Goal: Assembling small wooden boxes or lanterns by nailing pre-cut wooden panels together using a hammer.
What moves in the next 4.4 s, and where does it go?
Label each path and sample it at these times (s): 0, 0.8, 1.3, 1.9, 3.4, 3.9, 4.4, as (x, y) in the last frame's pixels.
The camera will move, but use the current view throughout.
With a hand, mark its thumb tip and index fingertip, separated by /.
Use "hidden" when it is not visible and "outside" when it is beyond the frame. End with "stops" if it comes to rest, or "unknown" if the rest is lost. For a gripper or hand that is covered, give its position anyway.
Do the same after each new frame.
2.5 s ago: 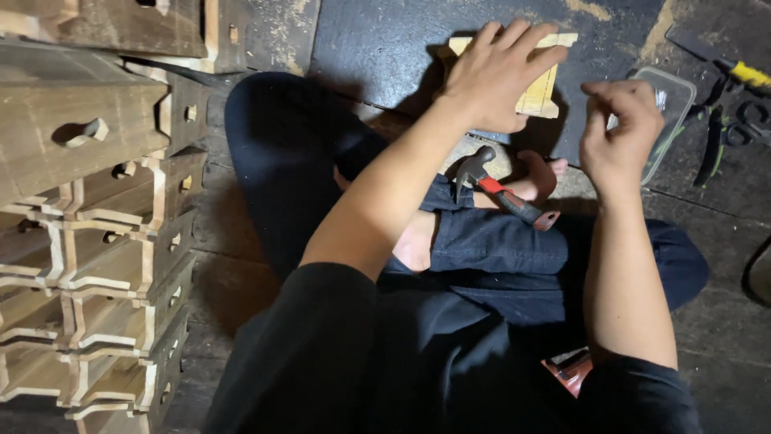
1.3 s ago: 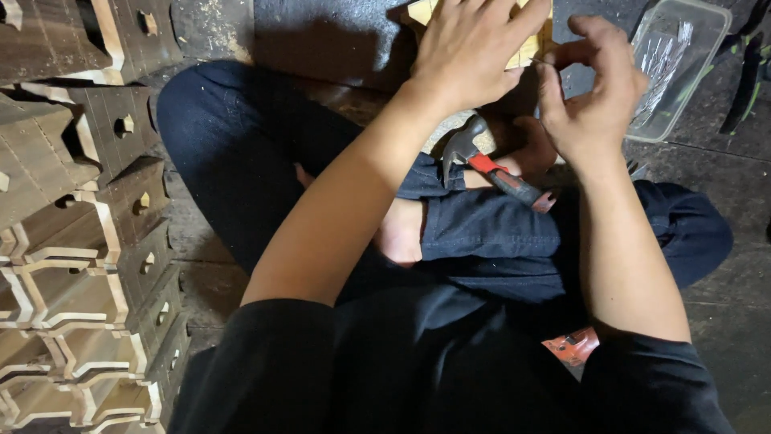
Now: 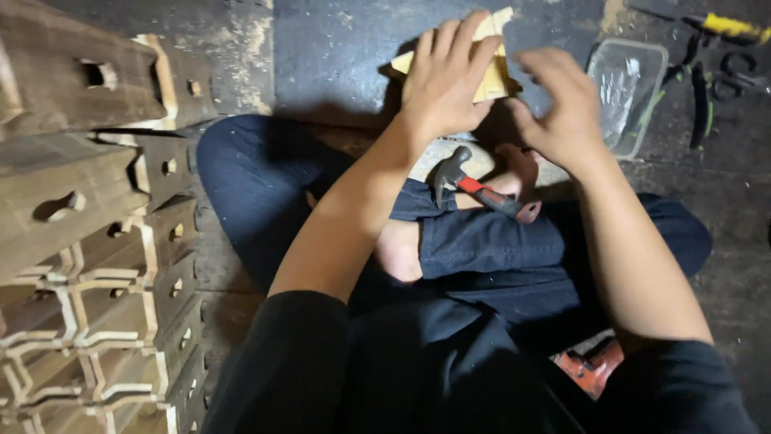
yellow wooden box with keyhole cutout: (470, 60) (471, 61) (464, 60) (464, 60) (465, 57) (470, 65) (467, 97)
claw hammer with red and black handle: (473, 188) (480, 176) (527, 134) (534, 137) (524, 137) (594, 177) (575, 161)
left hand: (488, 99)/(494, 40) (485, 101)/(485, 53) (463, 99)/(482, 55) (477, 104)/(477, 58) (487, 95)/(482, 57) (481, 98)/(479, 65) (480, 104)/(488, 75)
right hand: (511, 95)/(516, 59) (487, 196)/(493, 181) (516, 161)/(527, 127) (522, 162)/(535, 129) (513, 161)/(523, 135) (557, 196)/(578, 184) (560, 190)/(584, 157)

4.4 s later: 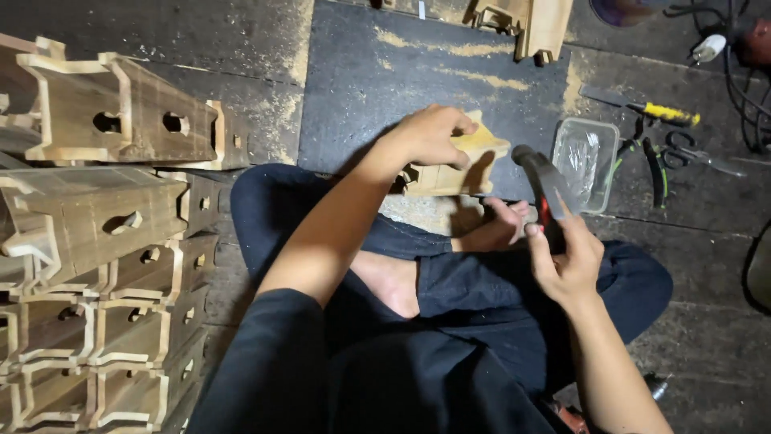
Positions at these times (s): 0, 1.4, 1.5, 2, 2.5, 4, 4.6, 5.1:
yellow wooden box with keyhole cutout: (458, 157) (459, 155) (461, 155) (460, 157) (453, 138) (436, 163) (433, 163) (441, 134)
claw hammer with red and black handle: (545, 203) (550, 176) (537, 173) (542, 174) (532, 178) (522, 168) (513, 181) (536, 188)
left hand: (469, 162)/(475, 141) (470, 151)/(482, 133) (472, 151)/(480, 127) (455, 189)/(491, 138) (450, 167)/(477, 116) (438, 169)/(447, 128) (436, 172)/(444, 129) (417, 144)/(463, 121)
right hand: (534, 226)/(551, 199) (536, 205)/(549, 179) (528, 200)/(541, 170) (552, 207)/(561, 170) (538, 215)/(551, 185) (529, 196)/(531, 176) (519, 211)/(522, 189) (525, 221)/(551, 186)

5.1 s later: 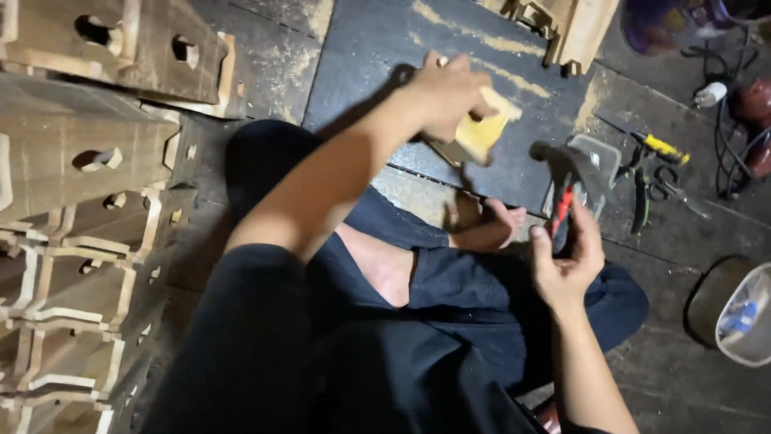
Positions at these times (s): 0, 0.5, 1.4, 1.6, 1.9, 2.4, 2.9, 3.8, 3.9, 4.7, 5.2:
yellow wooden box with keyhole cutout: (472, 123) (472, 115) (475, 108) (479, 114) (481, 107) (480, 114) (462, 117) (470, 125) stops
claw hammer with red and black handle: (565, 199) (545, 191) (584, 204) (527, 171) (518, 162) (588, 182) (482, 220) stops
left hand: (446, 129)/(498, 114) (463, 157)/(500, 108) (464, 147)/(500, 104) (466, 132)/(501, 112) (462, 144)/(489, 109) (456, 147)/(490, 110) (434, 154)/(436, 98) (449, 165)/(447, 104) (453, 165)/(452, 105) stops
right hand: (542, 229)/(575, 199) (536, 220)/(550, 193) (561, 221)/(573, 215) (521, 203)/(531, 185) (513, 196)/(516, 171) (566, 211)/(597, 182) (490, 245)/(497, 232) (594, 180)/(601, 162) (593, 162)/(595, 152) (490, 154)/(490, 153) (486, 152)/(486, 152)

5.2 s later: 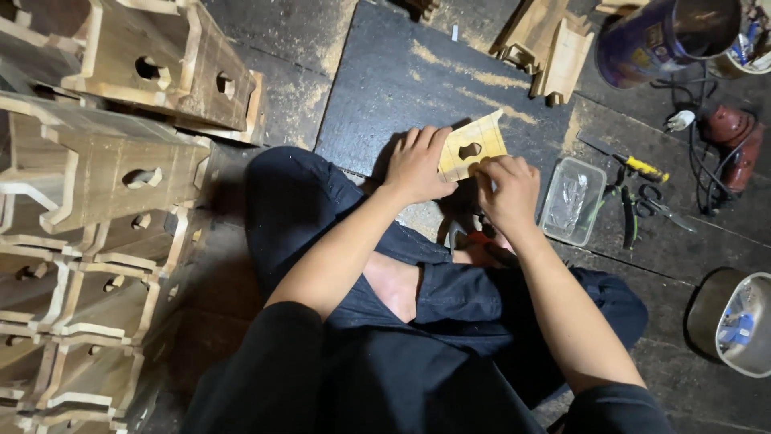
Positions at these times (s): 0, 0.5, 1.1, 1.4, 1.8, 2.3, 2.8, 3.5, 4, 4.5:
yellow wooden box with keyhole cutout: (467, 151) (474, 148) (473, 150) (471, 150) (471, 150) (471, 149) (475, 143) (472, 141) (479, 139) (484, 145)
claw hammer with red and black handle: (482, 240) (502, 225) (525, 211) (556, 218) (532, 215) (535, 207) (522, 207) (511, 229) stops
left hand: (452, 186)/(449, 132) (466, 179)/(478, 169) (464, 179)/(471, 172) (461, 180)/(469, 157) (462, 182)/(468, 156) (463, 184)/(468, 156) (471, 174)/(478, 152) (446, 165)/(440, 135) (451, 171)/(444, 157) (458, 179)/(454, 165)
right hand: (478, 174)/(478, 174) (514, 241)/(515, 230) (514, 230)/(525, 208) (540, 233)/(564, 207) (511, 235)/(529, 213) (524, 233)/(539, 209) (513, 228)/(523, 209) (545, 210)/(548, 197) (542, 217)/(543, 204) (532, 166)/(538, 152)

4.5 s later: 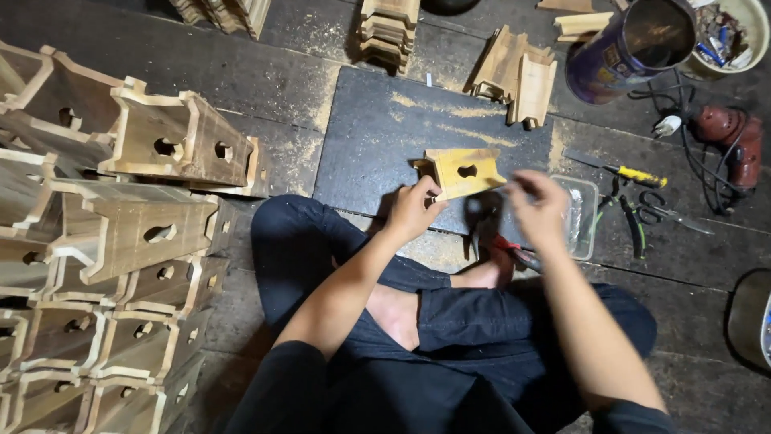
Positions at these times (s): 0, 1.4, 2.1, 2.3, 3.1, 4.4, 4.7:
claw hammer with red and black handle: (504, 244) (504, 244) (504, 244) (504, 244) (504, 244) (505, 216) (522, 225)
right hand: (511, 185)/(514, 172) (463, 200)/(454, 196) (457, 195)/(461, 197) (457, 194)/(461, 195) (452, 194)/(454, 195) (504, 235)/(509, 216) (517, 245)/(518, 229)

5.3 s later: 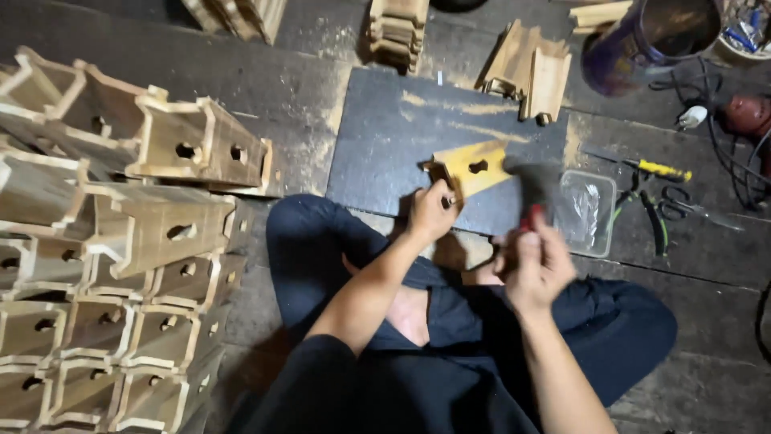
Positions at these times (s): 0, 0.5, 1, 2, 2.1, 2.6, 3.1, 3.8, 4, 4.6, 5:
claw hammer with red and black handle: (531, 215) (520, 212) (515, 211) (475, 260) (469, 265) stops
left hand: (458, 201)/(450, 198) (459, 201)/(450, 197) (456, 197)/(448, 197) (462, 197)/(447, 176) stops
right hand: (533, 235)/(538, 213) (508, 231)/(505, 228) (524, 230)/(519, 222) (476, 276)/(474, 246) (460, 278)/(473, 270) (562, 220)/(571, 218) (556, 234)/(564, 228) (559, 227)/(558, 222) (563, 219)/(567, 213) (580, 211)/(582, 209) (547, 189)/(542, 190)

